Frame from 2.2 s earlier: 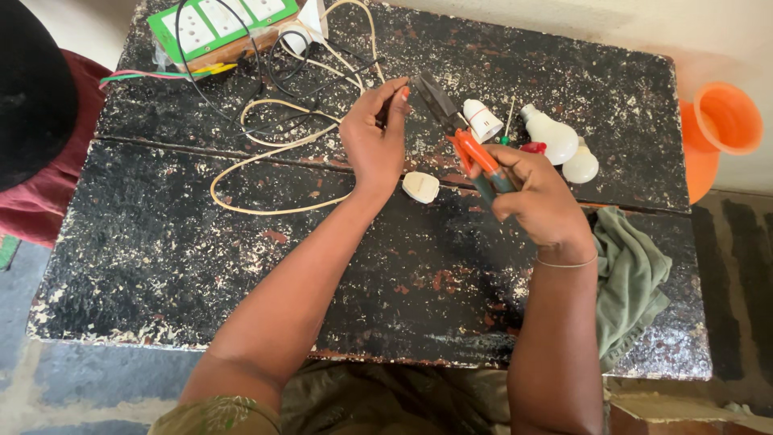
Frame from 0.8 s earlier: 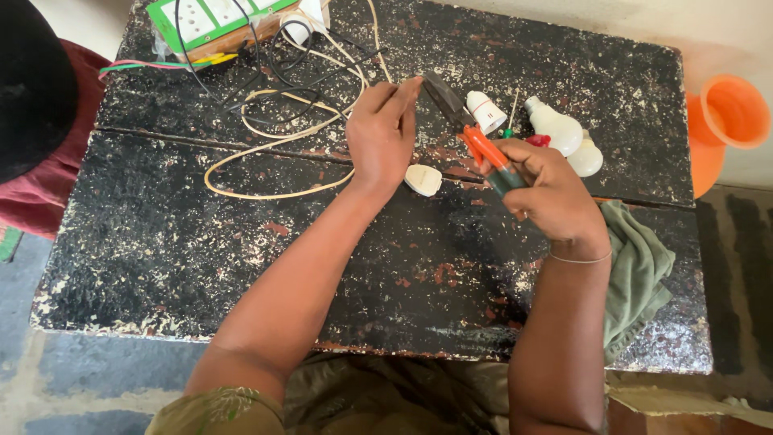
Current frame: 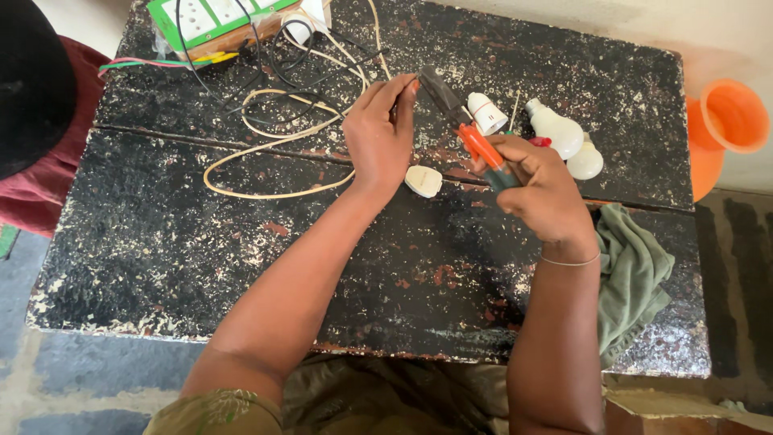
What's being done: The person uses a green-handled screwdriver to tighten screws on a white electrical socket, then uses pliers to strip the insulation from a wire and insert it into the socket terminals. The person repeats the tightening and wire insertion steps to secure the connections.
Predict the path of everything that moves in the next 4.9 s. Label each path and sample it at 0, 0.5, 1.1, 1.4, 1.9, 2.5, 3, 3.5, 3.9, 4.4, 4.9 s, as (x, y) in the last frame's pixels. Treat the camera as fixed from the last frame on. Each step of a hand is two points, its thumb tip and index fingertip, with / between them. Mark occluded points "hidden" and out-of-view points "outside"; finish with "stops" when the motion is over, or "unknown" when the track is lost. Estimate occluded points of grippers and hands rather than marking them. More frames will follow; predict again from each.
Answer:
orange-handled pliers: (472, 135) (474, 129) (479, 119) (481, 120) (483, 131) (476, 135) (472, 127) (467, 132) stops
left hand: (410, 86)/(409, 75) (410, 83)/(416, 82) (410, 84)/(419, 85) (411, 85)/(420, 85) (419, 90)/(422, 87) (418, 92)/(420, 88) (408, 84)/(408, 79) (407, 83)/(405, 69) stops
right hand: (507, 204)/(476, 164) (506, 194)/(480, 151) (507, 165)/(498, 142) (513, 160)/(500, 139) (521, 175)/(501, 145) (516, 180)/(499, 170) (498, 186)/(486, 158) (497, 192)/(482, 161) (496, 191)/(480, 160) (498, 190)/(481, 155) (502, 185)/(488, 161)

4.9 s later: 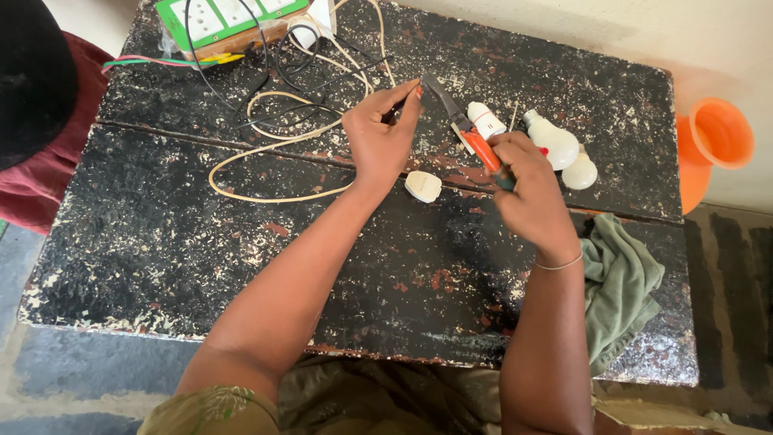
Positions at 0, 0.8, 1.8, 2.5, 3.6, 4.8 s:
orange-handled pliers: (473, 139) (463, 138) (468, 138) (474, 134) (469, 145) (473, 170)
thin black wire: (394, 111) (390, 114) (391, 113) (393, 114) (394, 111) (417, 140)
left hand: (415, 94)/(414, 80) (413, 89)/(411, 75) (413, 92)/(411, 79) (409, 95)/(406, 82) (413, 92)/(410, 82) (435, 123)/(440, 111)
right hand: (504, 191)/(491, 167) (489, 197)/(480, 173) (501, 195)/(484, 172) (493, 169)/(489, 150) (490, 210)/(469, 173) (492, 214)/(492, 187)

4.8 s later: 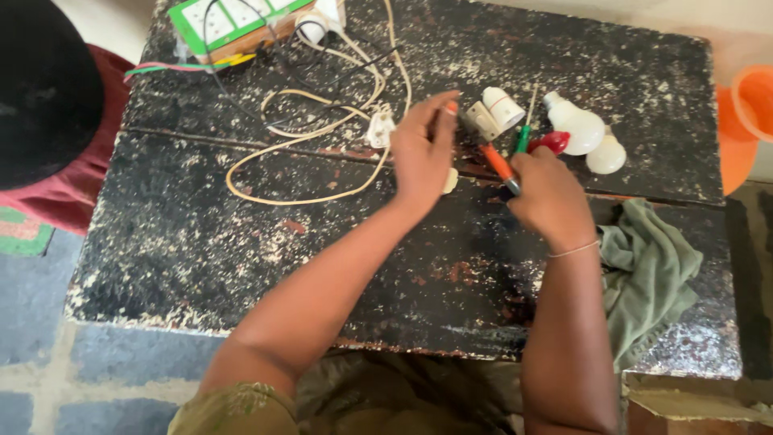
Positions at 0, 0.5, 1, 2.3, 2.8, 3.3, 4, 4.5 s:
orange-handled pliers: (493, 156) (482, 180) (513, 193) stops
thin black wire: (432, 128) (443, 134) (464, 138) (439, 161) (428, 158) (439, 147) (444, 129) (443, 128)
white socket with cream cord: (380, 128) (380, 128) (380, 128) (413, 125) (408, 104) (425, 98) (422, 95) (421, 91)
left hand: (450, 109)/(455, 95) (464, 114)/(473, 95) (467, 114)/(472, 93) (413, 100)/(403, 95) (408, 78)/(402, 80) (415, 102)/(422, 76) (425, 120)/(425, 66) (425, 122)/(420, 60)
right hand: (514, 201)/(514, 173) (480, 170)/(490, 150) (462, 143)/(477, 114) (444, 142)/(446, 127) (435, 146)/(434, 132) (443, 141)/(441, 126) stops

